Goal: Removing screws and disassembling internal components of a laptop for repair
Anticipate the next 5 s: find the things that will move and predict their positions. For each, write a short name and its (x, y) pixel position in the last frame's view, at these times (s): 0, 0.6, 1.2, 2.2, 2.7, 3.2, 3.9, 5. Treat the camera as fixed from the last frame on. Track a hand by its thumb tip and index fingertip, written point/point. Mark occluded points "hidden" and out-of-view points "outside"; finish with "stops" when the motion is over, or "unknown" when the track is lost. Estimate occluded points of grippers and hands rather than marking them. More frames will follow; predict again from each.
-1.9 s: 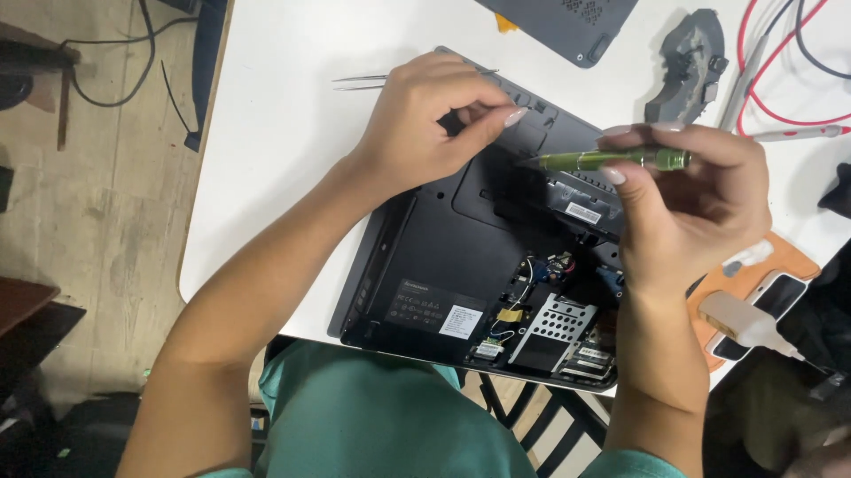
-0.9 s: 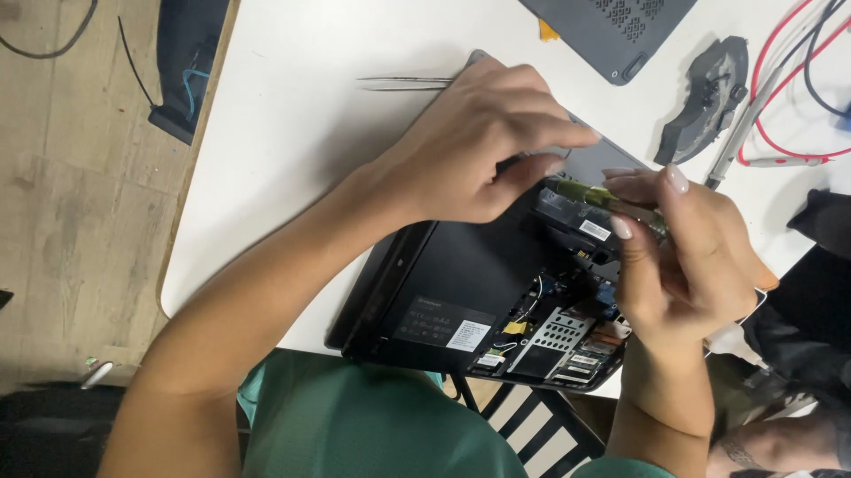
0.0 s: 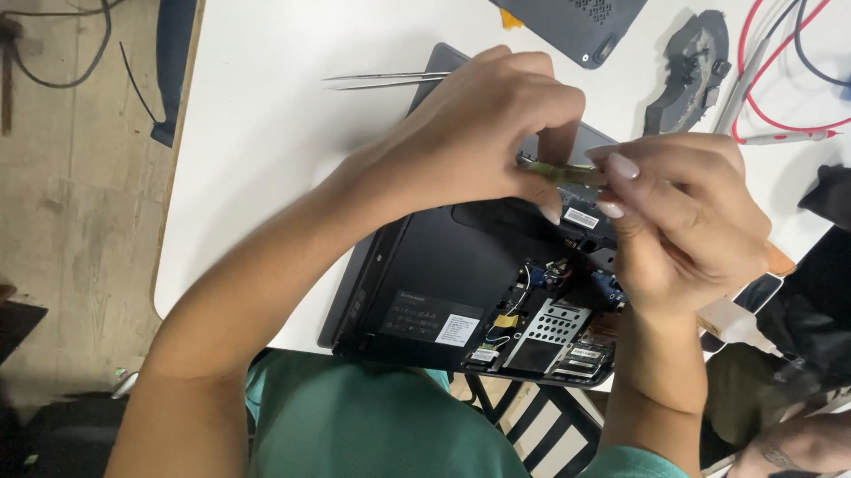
green precision screwdriver: (572, 174) (566, 197) (572, 200) (568, 194) (561, 194) (554, 198) (557, 199) (582, 186)
left hand: (565, 226)/(549, 161) (566, 228)/(579, 190) (552, 206)/(582, 201) (540, 206)/(559, 187) (526, 183)/(555, 185) (545, 199)/(550, 191) (550, 200)/(558, 172) (478, 133)/(499, 129)
right hand: (610, 195)/(612, 167) (615, 262)/(621, 230) (655, 276)/(615, 236) (650, 265)/(616, 240) (645, 263)/(607, 230) (634, 268)/(601, 230) (641, 267)/(620, 231) (572, 190)/(610, 182)

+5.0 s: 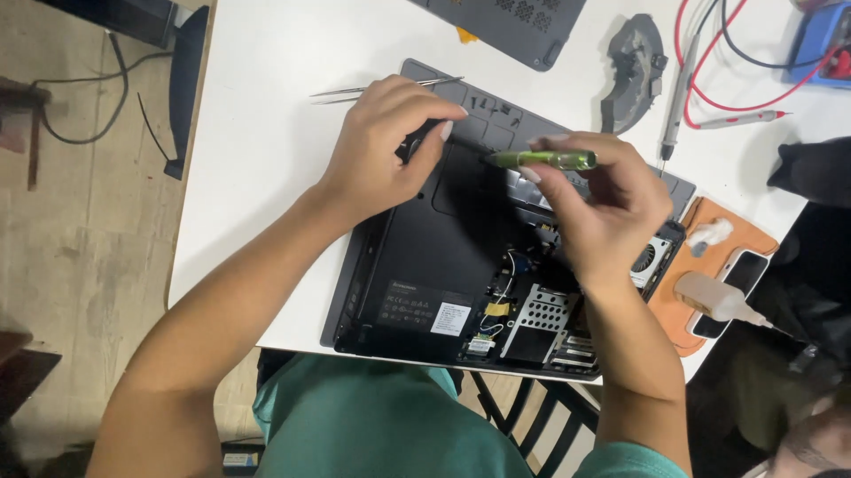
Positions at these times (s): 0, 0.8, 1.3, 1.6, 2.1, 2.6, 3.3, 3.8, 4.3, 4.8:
right hand: (531, 164)/(561, 152) (543, 167)/(583, 169) (533, 174)/(580, 183) (530, 179)/(574, 179) (525, 182)/(543, 166) (537, 183)/(592, 139) (550, 195)/(585, 166) (556, 197)/(611, 187) (555, 201)/(597, 199) (570, 198)/(600, 193)

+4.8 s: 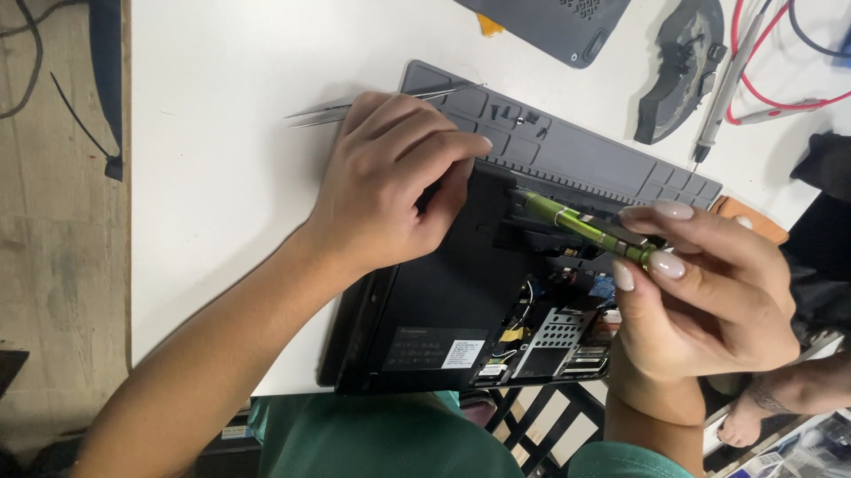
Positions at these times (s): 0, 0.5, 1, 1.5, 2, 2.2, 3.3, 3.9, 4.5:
right hand: (623, 262)/(662, 263) (620, 259)/(659, 256) (618, 253)/(695, 243) (605, 257)/(704, 236) (595, 286)/(660, 256) (611, 253)/(687, 243) (594, 252)/(685, 240) (583, 258)/(660, 242) (600, 252)/(661, 228)

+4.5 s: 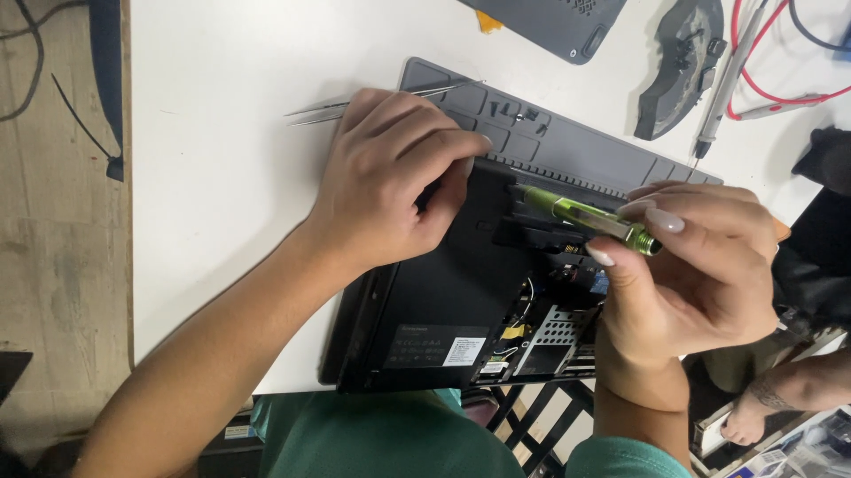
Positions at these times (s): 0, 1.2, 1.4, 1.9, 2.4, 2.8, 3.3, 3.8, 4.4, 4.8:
green precision screwdriver: (584, 216) (593, 230) (589, 226) (582, 227) (585, 210) (590, 214) (600, 205) (715, 231) (616, 172) (607, 190)
right hand: (601, 246)/(662, 222) (625, 254)/(689, 261) (619, 255)/(684, 258) (610, 265)/(661, 267) (595, 257)/(655, 237) (609, 251)/(666, 236) (627, 237)/(673, 219) (773, 246)/(843, 223) (661, 162)/(672, 159) (669, 78)/(754, 52)

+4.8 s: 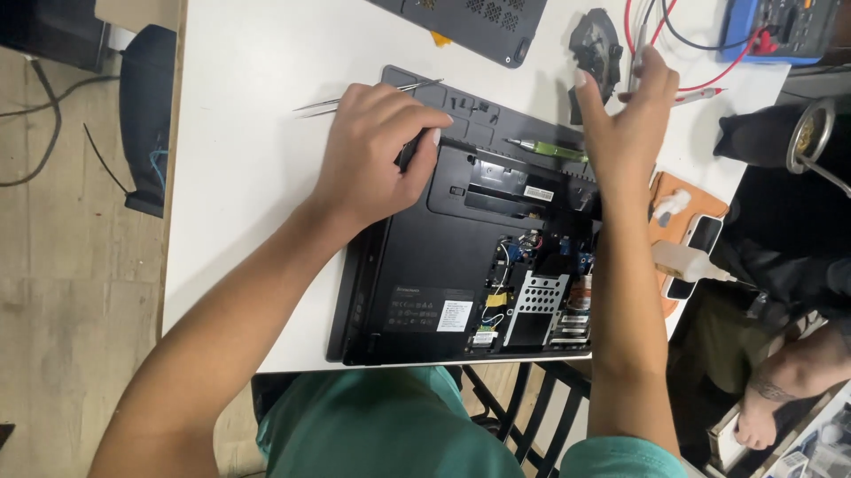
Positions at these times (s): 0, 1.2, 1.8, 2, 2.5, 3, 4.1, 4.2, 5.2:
curved dark gray magnet piece: (594, 53) (530, 166) (501, 171) (529, 165) (533, 181) (580, 203) (445, 211) (444, 213) (472, 182)
left hand: (432, 129)/(448, 130) (430, 132)/(442, 133) (429, 132)/(441, 136) (430, 132)/(442, 136) (497, 184)/(479, 185) (455, 83)/(441, 92) (407, 99)/(411, 100) (405, 97)/(409, 100) (400, 90)/(402, 99)
right hand: (585, 76)/(642, 52) (518, 169)/(514, 152) (486, 166)/(485, 173) (516, 163)/(503, 156) (532, 179)/(505, 184) (579, 198)/(562, 200) (433, 221)/(460, 221) (427, 218)/(461, 221) (460, 192)/(473, 186)

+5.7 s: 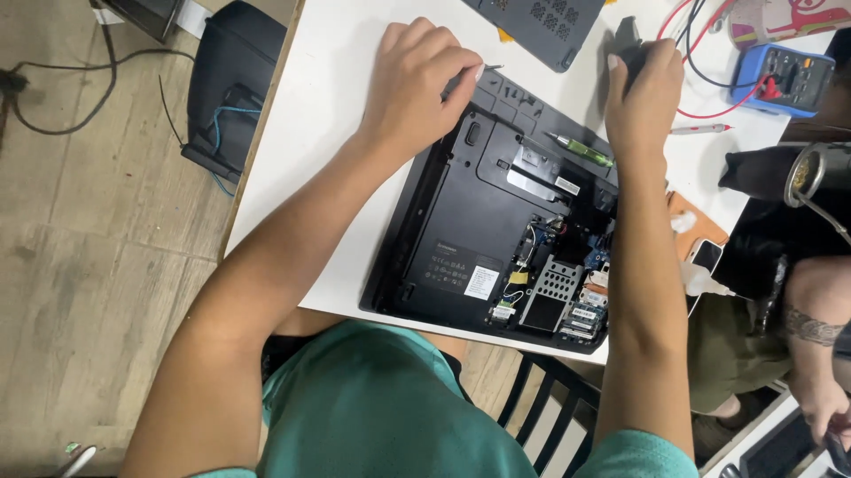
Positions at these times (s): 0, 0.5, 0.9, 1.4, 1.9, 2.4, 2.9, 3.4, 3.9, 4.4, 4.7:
green precision screwdriver: (582, 150) (582, 150) (582, 150) (575, 140) (614, 265) (656, 397) (610, 385) (624, 393) hidden hidden hidden
curved dark gray magnet piece: (628, 56) (616, 40) (617, 47) hidden hidden hidden hidden hidden hidden hidden hidden
left hand: (477, 64)/(476, 70) (472, 64)/(475, 69) (468, 112)/(485, 104) (403, 255)/(422, 246) (396, 272)/(412, 264) (440, 328)/(458, 322) (500, 340)/(509, 336) (630, 383)/(642, 387) (646, 389)/(638, 396) (643, 395)/(637, 402) (643, 363)/(625, 380)
right hand: (621, 59)/(641, 59) (613, 46)/(637, 31) (609, 64)/(646, 32) (580, 147)/(585, 134) unknown

